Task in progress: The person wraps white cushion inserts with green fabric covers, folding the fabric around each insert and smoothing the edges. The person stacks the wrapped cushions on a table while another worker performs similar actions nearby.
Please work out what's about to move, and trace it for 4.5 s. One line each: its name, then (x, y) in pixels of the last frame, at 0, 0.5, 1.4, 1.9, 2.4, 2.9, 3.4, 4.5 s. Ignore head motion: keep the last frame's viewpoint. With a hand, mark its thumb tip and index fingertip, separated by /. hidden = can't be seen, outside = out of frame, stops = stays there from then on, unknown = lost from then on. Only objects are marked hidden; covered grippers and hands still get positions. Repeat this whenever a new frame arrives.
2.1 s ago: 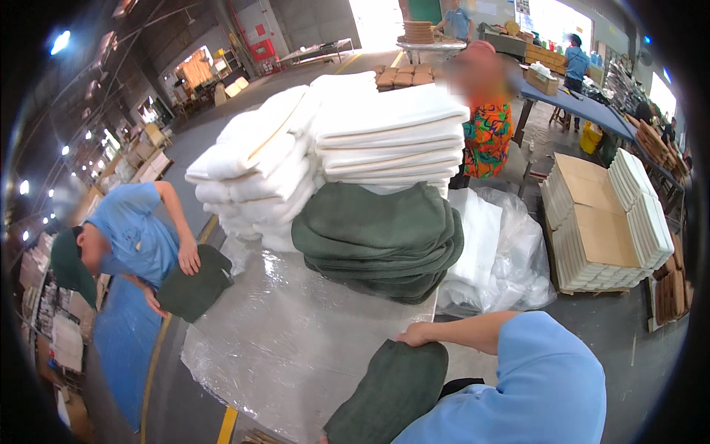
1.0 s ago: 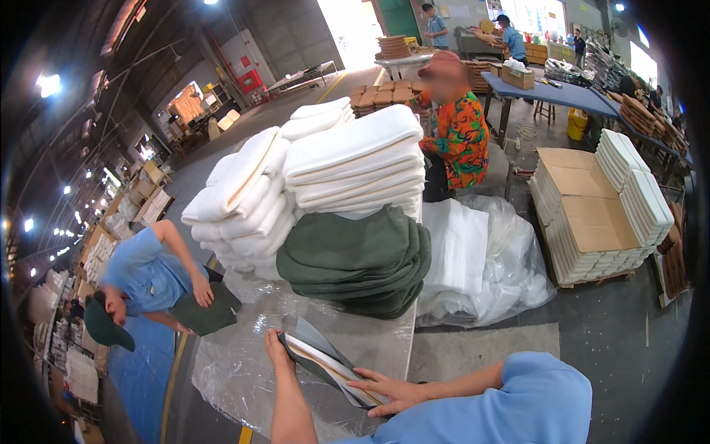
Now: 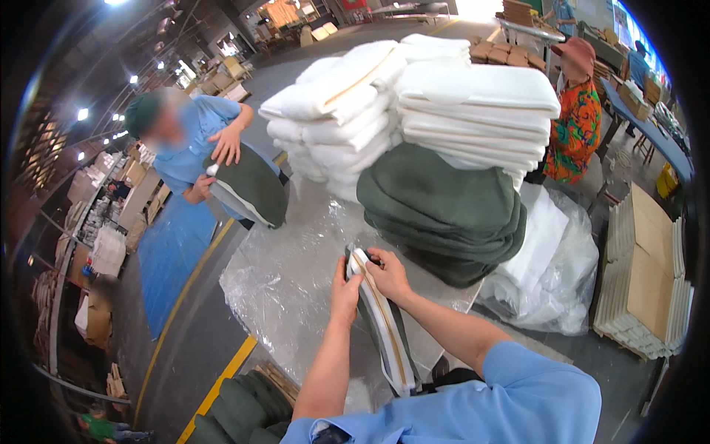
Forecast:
green fabric cushion cover with white insert: (384, 324) (383, 320) (374, 325) (367, 324) (367, 327) (351, 320) (362, 341) (379, 326)
left hand: (362, 271)/(346, 256) (343, 262)/(349, 263) (378, 243)/(381, 244) (333, 233)/(346, 238) (339, 246)/(351, 255) (273, 298)/(281, 304) (346, 397)/(336, 383) (366, 257)/(362, 237)
right hand: (367, 266)/(371, 245) (350, 261)/(341, 255) (348, 269)/(342, 267) (338, 271)/(338, 271) (337, 274)/(337, 274) (426, 323)/(422, 304) (400, 254)/(395, 268) (362, 269)/(374, 247)

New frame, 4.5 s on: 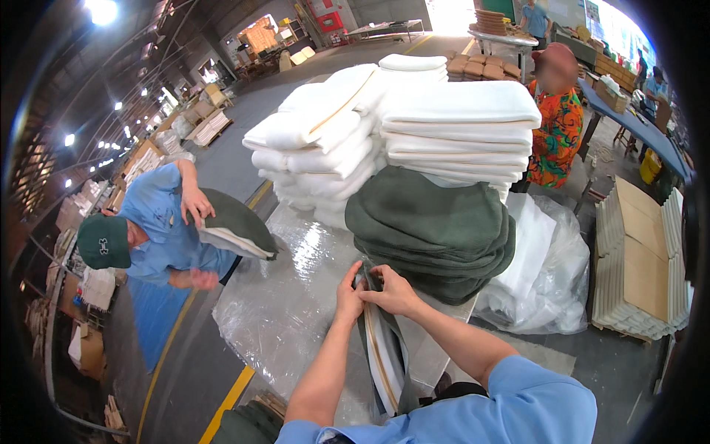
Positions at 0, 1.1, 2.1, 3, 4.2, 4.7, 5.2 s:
green fabric cushion cover with white insert: (384, 346) (396, 351) (392, 343) (386, 344) (359, 353) (369, 360) (368, 356)
left hand: (367, 279)/(362, 259) (365, 270)/(376, 278) (361, 279)/(374, 285) (358, 283)/(367, 288) (303, 306)/(318, 313) (328, 297)/(338, 303) (332, 298)/(341, 303)
right hand: (364, 291)/(374, 269) (383, 305)/(390, 305) (367, 270)/(365, 267) (359, 258)/(359, 274) (377, 341)/(361, 357) (335, 277)/(330, 270) (332, 276)/(331, 285)

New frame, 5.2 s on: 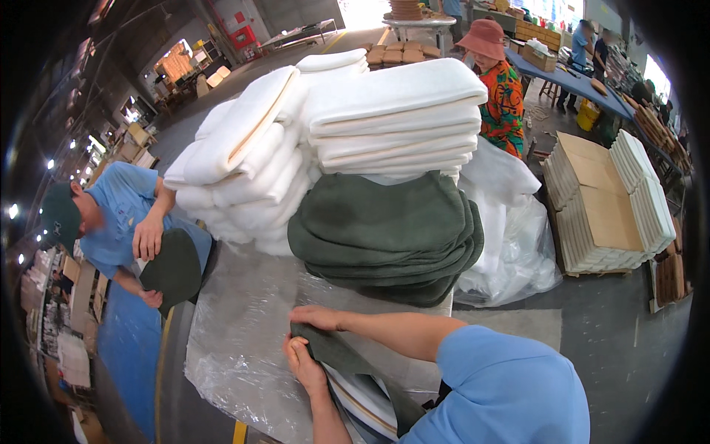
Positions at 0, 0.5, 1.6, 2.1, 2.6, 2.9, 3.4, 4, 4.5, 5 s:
green fabric cushion cover with white insert: (355, 388) (346, 397) (367, 385) (379, 370) (381, 361) (387, 358) (392, 369) stops
left hand: (294, 342)/(306, 343) (271, 371)/(284, 371) (270, 413)/(281, 402) (408, 439)/(370, 432) (420, 407)/(377, 382) (431, 400)/(389, 380) (274, 278)/(303, 257) (312, 278)/(340, 282) (373, 325)/(398, 321) (395, 373)/(418, 364)
right hand: (287, 318)/(288, 325) (353, 385)/(345, 384) (439, 311)/(421, 330) (357, 272)/(349, 295) (348, 311)/(329, 289) (335, 311)/(325, 307) (332, 315)/(330, 314) (338, 326)/(337, 325) (341, 338)/(341, 337) (336, 343)/(336, 340)

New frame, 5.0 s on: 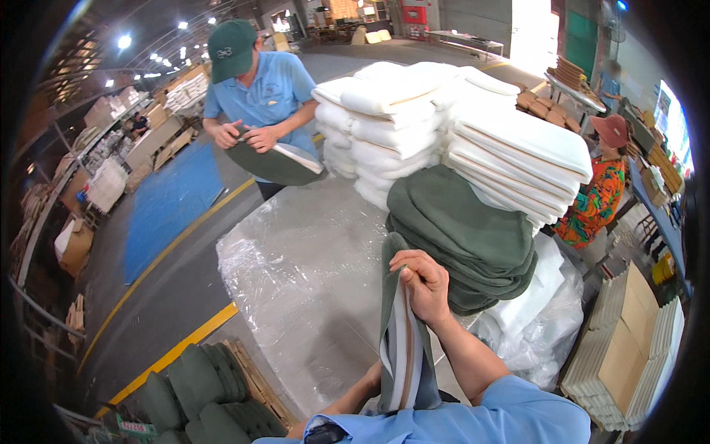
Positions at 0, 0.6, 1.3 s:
green fabric cushion cover with white insert: (405, 333) (363, 351) (351, 352)
left hand: (395, 347)/(416, 354) (309, 383)/(289, 374) (261, 379)/(274, 376)
right hand: (398, 269)/(396, 270) (432, 322)/(424, 322) (426, 290)/(409, 306)

